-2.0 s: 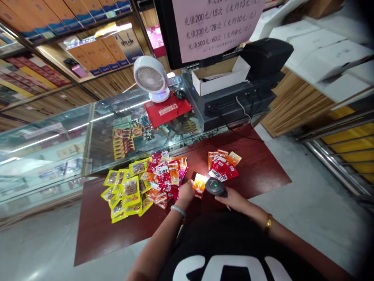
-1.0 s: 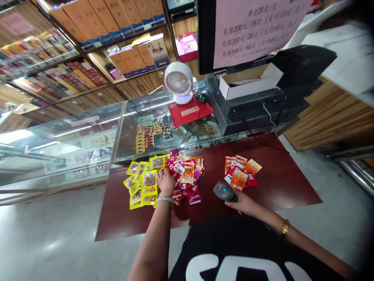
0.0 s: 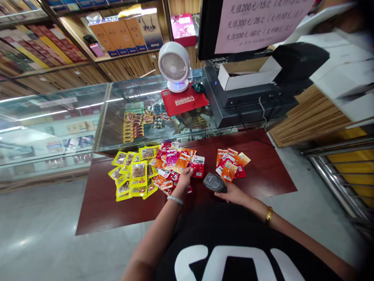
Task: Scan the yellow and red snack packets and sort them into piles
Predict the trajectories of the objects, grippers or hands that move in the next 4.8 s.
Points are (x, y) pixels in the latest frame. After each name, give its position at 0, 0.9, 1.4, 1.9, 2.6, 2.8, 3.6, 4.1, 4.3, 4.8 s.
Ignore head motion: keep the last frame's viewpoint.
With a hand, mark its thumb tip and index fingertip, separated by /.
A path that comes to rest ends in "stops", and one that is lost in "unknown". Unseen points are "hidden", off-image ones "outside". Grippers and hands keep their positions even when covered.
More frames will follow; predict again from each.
red snack packet: (198, 164) (215, 159) stops
orange snack packet: hidden (197, 165) (216, 164) (234, 154) stops
red snack packet: hidden hidden hidden hidden (189, 150) (203, 160) (236, 168) stops
magenta snack packet: hidden hidden hidden hidden (198, 163) (198, 163) (198, 163) (201, 163) (205, 167) (198, 167)

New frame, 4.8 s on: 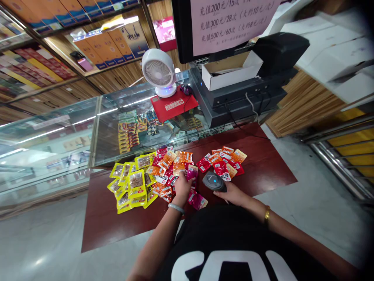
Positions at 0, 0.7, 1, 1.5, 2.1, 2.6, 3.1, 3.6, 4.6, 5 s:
magenta snack packet: (191, 173) (205, 169) (214, 167) (214, 167) (214, 167) hidden hidden hidden hidden hidden
orange snack packet: (179, 166) (179, 166) (179, 166) (185, 159) (194, 167) (208, 167) (218, 165) (218, 165) hidden hidden
red snack packet: hidden hidden hidden hidden hidden (189, 162) (189, 162) (193, 167) (221, 169) (221, 169)
left hand: (193, 179)/(186, 175) (203, 176)/(197, 171) (195, 172)/(193, 167) (185, 160)/(184, 153) (192, 164)/(189, 169) (201, 164)/(201, 165) (190, 167)/(183, 163) (193, 172)/(188, 168) (201, 181)/(199, 175) (193, 178)/(191, 179)
right hand: (213, 193)/(210, 182) (215, 195)/(212, 186) (216, 195)/(213, 185) (217, 199)/(214, 189) (213, 196)/(209, 184) (213, 195)/(210, 185) (214, 195)/(212, 184) (212, 189)/(209, 180) (216, 191)/(213, 183) (217, 191)/(215, 183)

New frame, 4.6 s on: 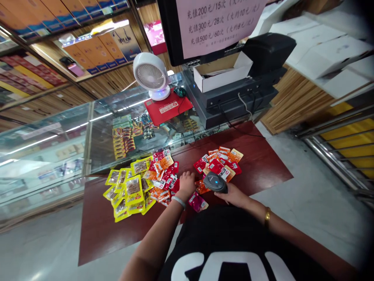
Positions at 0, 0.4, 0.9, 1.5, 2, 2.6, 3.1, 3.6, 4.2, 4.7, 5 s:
gray handheld barcode scanner: (215, 183) (216, 183) (212, 188) (213, 188) (212, 187) (210, 188) (218, 176) (223, 175) (208, 179) (193, 191) (198, 184)
orange snack packet: (201, 187) (194, 185) (193, 174) (204, 166) (212, 153) stops
magenta snack packet: (199, 204) (199, 204) (199, 204) (199, 204) (198, 201) (195, 184) (212, 168) stops
orange snack packet: hidden hidden hidden hidden (166, 163) (166, 163) (166, 163) (166, 163) (166, 163) (166, 164) (177, 172)
left hand: (199, 184)/(197, 177) (191, 181)/(189, 182) (189, 174)/(187, 177) (199, 167)/(199, 168) (191, 200)/(192, 197) (196, 188)/(192, 186) (206, 177)/(199, 161) (216, 175)/(209, 159) (198, 180)/(194, 166) (161, 169)/(158, 163) (172, 177)/(169, 173)
right hand: (214, 194)/(210, 185) (215, 193)/(212, 185) (212, 200)/(209, 190) (213, 200)/(209, 190) (212, 200)/(211, 191) (209, 200)/(206, 190) (215, 186)/(213, 177) (220, 183)/(218, 176) (207, 188)/(205, 179) (193, 204)/(191, 191) (196, 197)/(197, 185)

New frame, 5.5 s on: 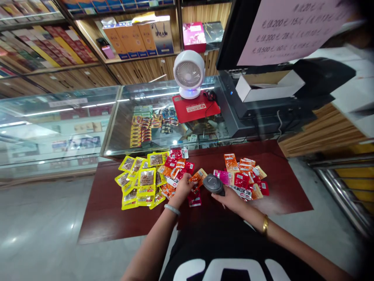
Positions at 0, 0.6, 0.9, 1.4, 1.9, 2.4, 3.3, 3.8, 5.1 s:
gray handheld barcode scanner: (213, 185) (212, 179) (211, 181) (214, 187) (214, 191) (215, 193) (216, 192) (215, 194) (214, 197)
orange snack packet: (199, 177) (222, 176) (222, 176) (222, 176) hidden hidden hidden hidden hidden
red snack packet: hidden (184, 154) (187, 161) (198, 171) (227, 182) (227, 182) (227, 182) (227, 182) hidden
red snack packet: hidden hidden hidden hidden hidden (190, 192) (193, 185) (222, 181) hidden
magenta snack packet: hidden hidden hidden hidden hidden hidden (196, 197) (196, 197) (217, 182)
left hand: (195, 183)/(192, 179) (181, 158)/(180, 152) (185, 165)/(184, 165) (192, 168)/(193, 172) (188, 183)/(190, 180) (186, 187)/(190, 184) (190, 190)/(186, 184) (192, 186)/(193, 181) (207, 179)/(210, 180)
right hand: (212, 195)/(211, 187) (210, 188)/(209, 181) (210, 189)/(207, 181) (214, 197)/(211, 188) (213, 202)/(210, 190) (216, 204)/(213, 193) (215, 205)/(213, 192) (215, 205)/(212, 191) (214, 209)/(211, 197)

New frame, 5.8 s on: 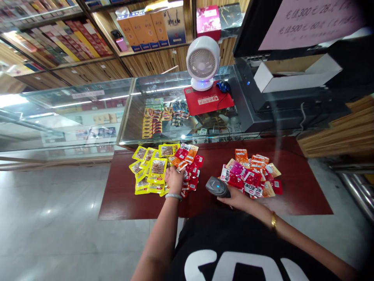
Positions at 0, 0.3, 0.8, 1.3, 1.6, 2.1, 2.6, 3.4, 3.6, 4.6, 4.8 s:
red snack packet: hidden hidden (180, 191) (197, 189) (211, 174) stops
red snack packet: hidden hidden hidden (178, 183) (178, 183) (182, 183) (186, 182) (223, 162) stops
orange snack packet: hidden hidden hidden hidden hidden (193, 198) (193, 198) (195, 196) (195, 196) (197, 189) (203, 180)
left hand: (184, 168)/(176, 169) (180, 172)/(174, 171) (177, 192)/(177, 190) (193, 188)/(192, 187) (203, 193)/(201, 186) unknown
right hand: (218, 199)/(214, 188) (218, 199)/(215, 187) (218, 200)/(215, 189) (219, 201)/(216, 190) (218, 202)/(214, 190) (214, 204)/(211, 192) (215, 206)/(211, 196) (216, 207)/(212, 195) (217, 207)/(212, 196) (214, 206)/(209, 195) (215, 206)/(209, 194)

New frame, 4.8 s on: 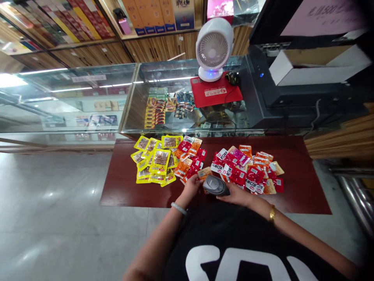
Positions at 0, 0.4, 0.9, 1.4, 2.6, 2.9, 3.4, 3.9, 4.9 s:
orange snack packet: (205, 173) (225, 175) (225, 175) hidden hidden hidden hidden hidden hidden
orange snack packet: (185, 165) (185, 165) (197, 175) (223, 169) stops
orange snack packet: hidden hidden hidden hidden (197, 192) (203, 183) (217, 171) stops
left hand: (203, 181)/(204, 180) (183, 173)/(176, 168) (193, 183)/(188, 176) (204, 178)/(203, 172) (193, 199)/(189, 197) (201, 189)/(199, 185) (200, 177)/(191, 172) (203, 175)/(192, 170) (199, 170)/(199, 169)

